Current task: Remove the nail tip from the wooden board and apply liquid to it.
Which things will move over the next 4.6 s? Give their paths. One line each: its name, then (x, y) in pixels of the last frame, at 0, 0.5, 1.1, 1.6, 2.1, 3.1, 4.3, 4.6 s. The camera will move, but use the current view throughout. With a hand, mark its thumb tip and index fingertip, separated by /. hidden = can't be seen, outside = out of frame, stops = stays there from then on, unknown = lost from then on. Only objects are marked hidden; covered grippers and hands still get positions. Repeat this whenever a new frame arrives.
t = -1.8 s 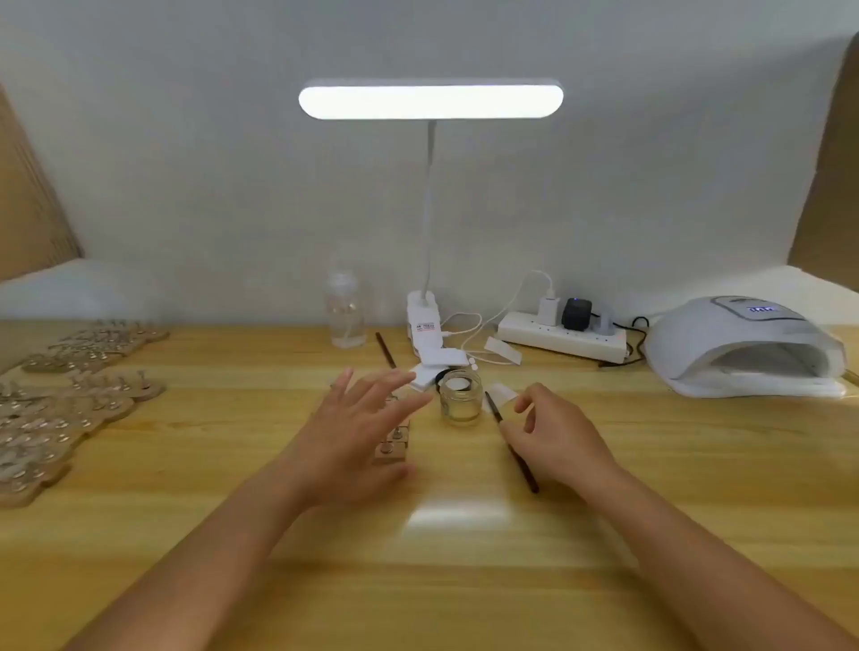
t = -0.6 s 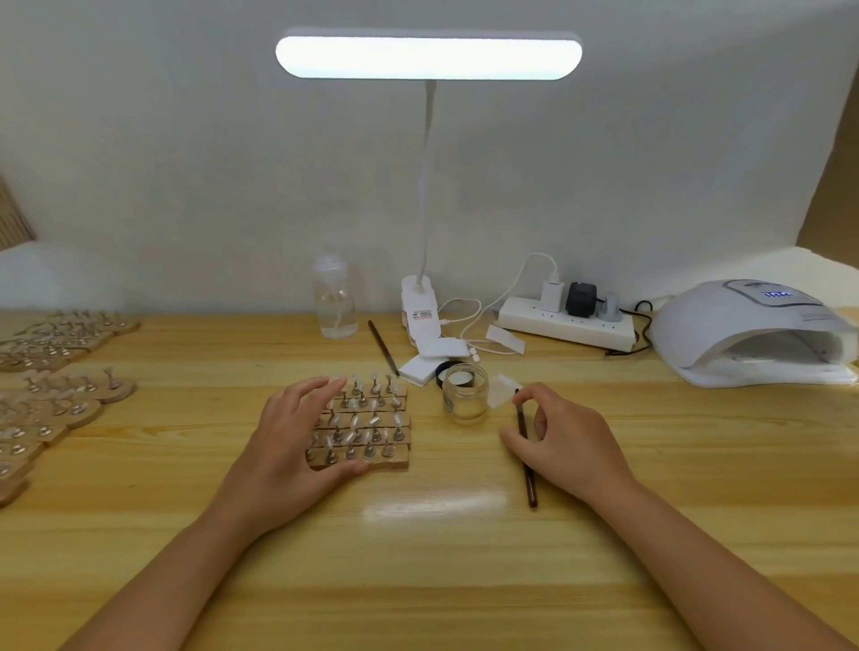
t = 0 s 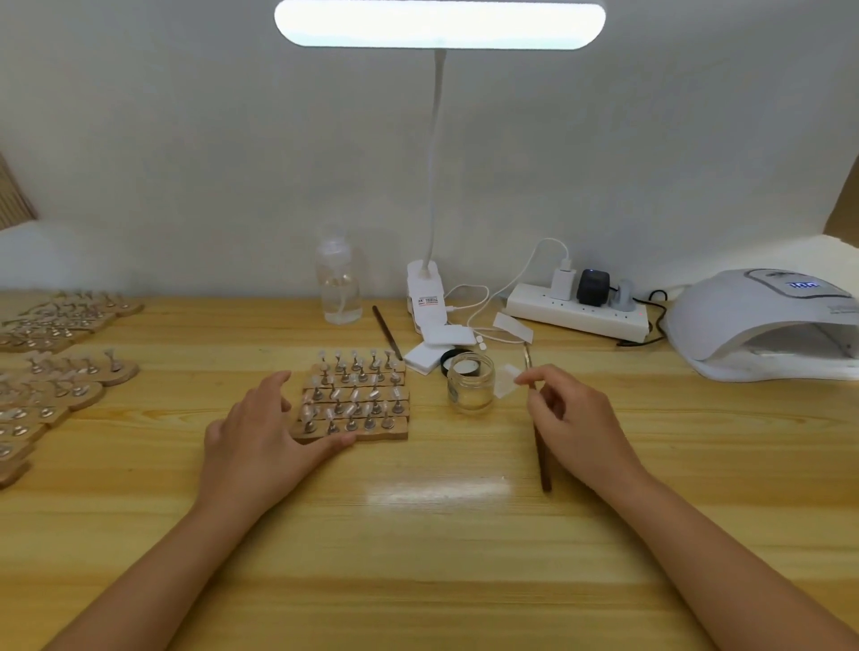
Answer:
brown nail brush: (538, 427) (557, 372) (623, 394) (601, 355) (505, 326) (572, 310) (543, 467) (559, 472)
wooden strip with nail stands: (350, 432) (352, 442) (490, 453) (496, 449) (495, 448) (497, 448) (487, 452) (487, 452)
nail tip on metal stand: (309, 423) (302, 446) (449, 440) (454, 433) (454, 432) (458, 433) (444, 439) (446, 441)
nail tip on metal stand: (331, 421) (328, 441) (473, 443) stops
left hand: (356, 429)/(289, 363) (331, 468)/(302, 447) (466, 457)/(456, 438) (463, 444)/(459, 425) (462, 445)/(459, 427) (463, 444)/(462, 430) (447, 433)/(460, 422) (446, 434)/(459, 420)
right hand: (524, 389)/(506, 381) (545, 365)/(564, 356) (624, 339)/(575, 361) (541, 317)/(549, 342) (453, 323)/(491, 337) (524, 286)/(547, 321) (499, 410)/(474, 427) (515, 410)/(484, 443)

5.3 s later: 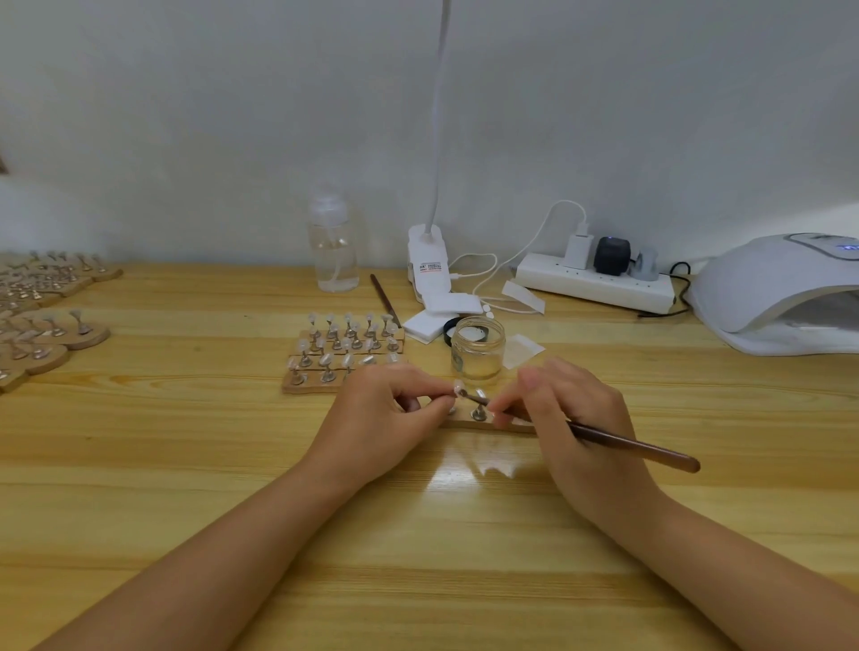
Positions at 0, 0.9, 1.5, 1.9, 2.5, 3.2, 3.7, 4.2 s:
right hand: (528, 365)/(487, 406) (533, 363)/(490, 403) (525, 365)/(484, 402) (526, 366)/(490, 415) (549, 356)/(498, 395) (537, 359)/(494, 397) (530, 368)/(492, 414) (521, 365)/(487, 402)

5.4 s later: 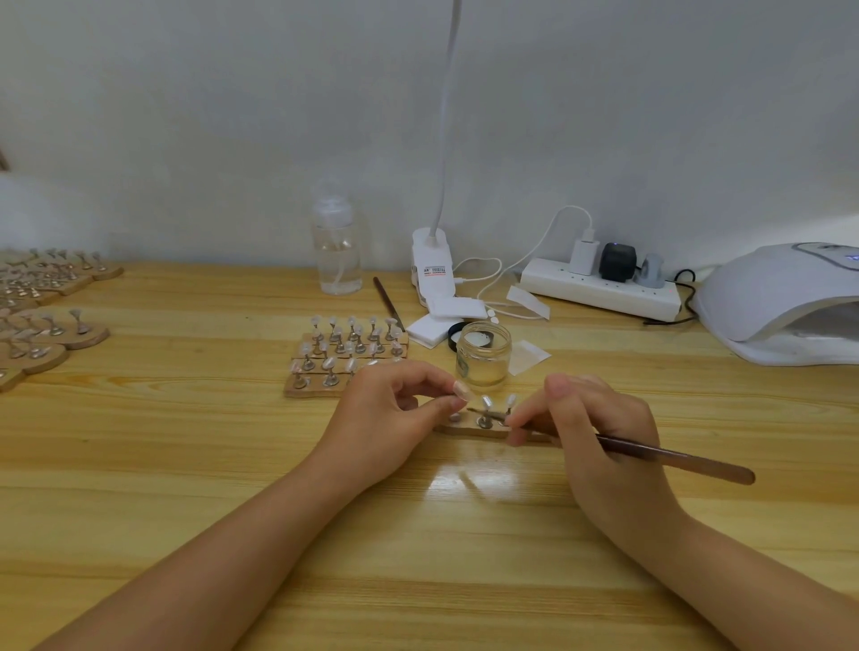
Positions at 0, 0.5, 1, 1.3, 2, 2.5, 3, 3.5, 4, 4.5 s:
brown nail brush: (608, 443) (593, 438) (605, 442) (607, 438) (604, 432) (602, 445) (578, 451) (586, 439) (594, 448) (594, 452)
right hand: (549, 373)/(506, 418) (524, 377)/(495, 412) (540, 375)/(504, 416) (548, 372)/(505, 413) (546, 369)/(505, 406) (532, 380)/(501, 438) (513, 400)/(499, 402) (536, 379)/(500, 411) (535, 382)/(504, 424) (540, 380)/(500, 430)

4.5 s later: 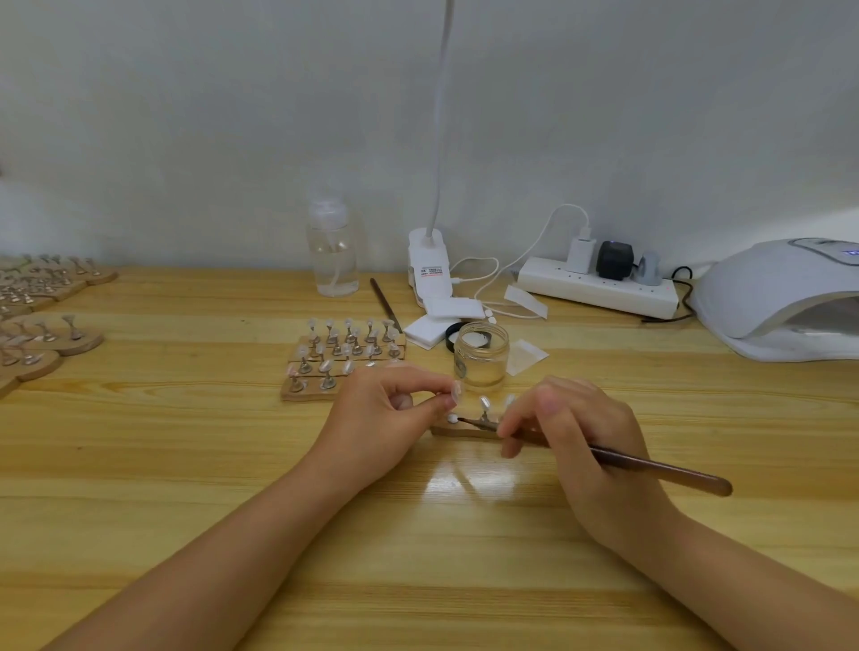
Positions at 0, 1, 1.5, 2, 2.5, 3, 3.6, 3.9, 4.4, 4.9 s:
brown nail brush: (593, 454) (597, 450) (584, 447) (581, 446) (594, 451) (584, 439) (604, 440) (603, 431) (597, 441) (580, 438)
left hand: (454, 397)/(467, 387) (456, 399)/(467, 387) (456, 401)/(470, 388) (456, 401)/(471, 386) (458, 402)/(470, 387) (461, 398)/(471, 386) (462, 397)/(470, 391) (467, 401)/(459, 403) (466, 410)/(456, 405) (465, 407)/(459, 406)
right hand: (538, 381)/(498, 432) (544, 378)/(502, 422) (528, 379)/(491, 427) (531, 383)/(498, 424) (541, 381)/(502, 432) (533, 378)/(496, 416) (551, 374)/(507, 421) (554, 367)/(508, 407) (545, 374)/(499, 418) (527, 378)/(491, 418)

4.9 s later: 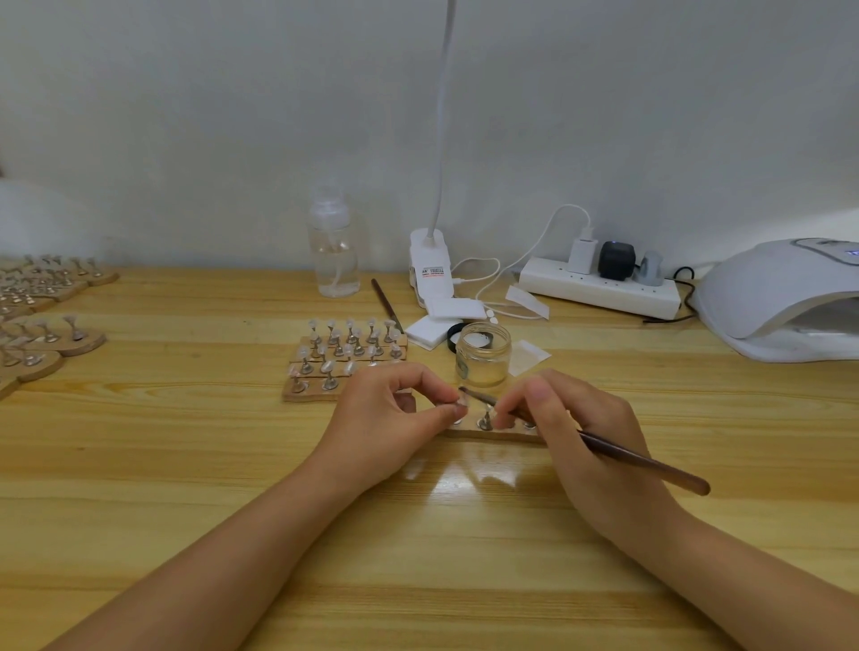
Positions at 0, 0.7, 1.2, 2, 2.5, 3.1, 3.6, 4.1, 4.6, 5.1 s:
brown nail brush: (584, 439) (587, 438) (604, 445) (598, 438) (591, 439) (610, 434) (547, 423) (540, 427) (541, 434) (551, 436)
nail tip on metal stand: (485, 417) (485, 417) (485, 417) (485, 417) (485, 417) (485, 417) (485, 417) (485, 417) (486, 415) (492, 397)
left hand: (468, 408)/(462, 407) (469, 409)/(462, 405) (465, 410)/(457, 408) (471, 400)/(473, 394) (464, 401)/(473, 388) (466, 397)/(476, 387) (467, 412)/(472, 407) (469, 412)/(472, 382) (480, 428)/(474, 380) (492, 431)/(487, 391)
right hand: (530, 378)/(494, 418) (534, 376)/(497, 418) (549, 379)/(505, 428) (551, 373)/(504, 415) (540, 374)/(501, 422) (537, 374)/(516, 402) (482, 418)/(488, 373) (478, 420)/(479, 379) (475, 417)/(481, 388) (488, 405)/(488, 373)

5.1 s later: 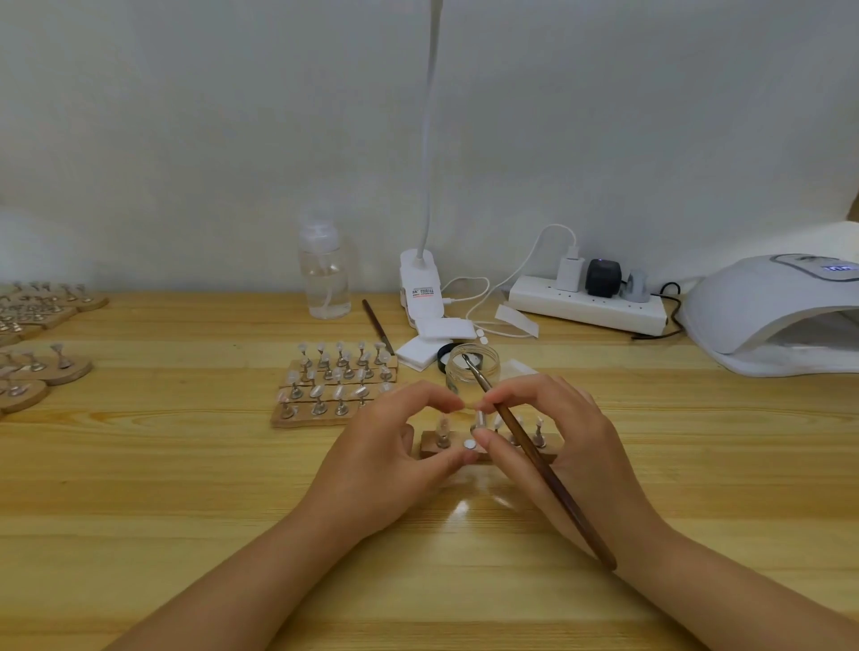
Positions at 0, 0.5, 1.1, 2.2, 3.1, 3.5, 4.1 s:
brown nail brush: (538, 460) (542, 470) (657, 354) (499, 319) (590, 277) (607, 363) (575, 449)
nail tip on metal stand: (479, 421) (474, 424) (452, 406) stops
left hand: (481, 456)/(475, 415) (478, 438)/(488, 421) (458, 418)/(470, 407) (454, 417)/(462, 410) (455, 417)/(466, 406) (452, 413)/(466, 401) (444, 409)/(461, 394)
right hand: (475, 430)/(475, 397) (472, 436)/(474, 400) (610, 294)/(567, 329) (447, 317)/(485, 335) (538, 250)/(555, 290) (581, 313)/(534, 317) (539, 371)/(486, 408)

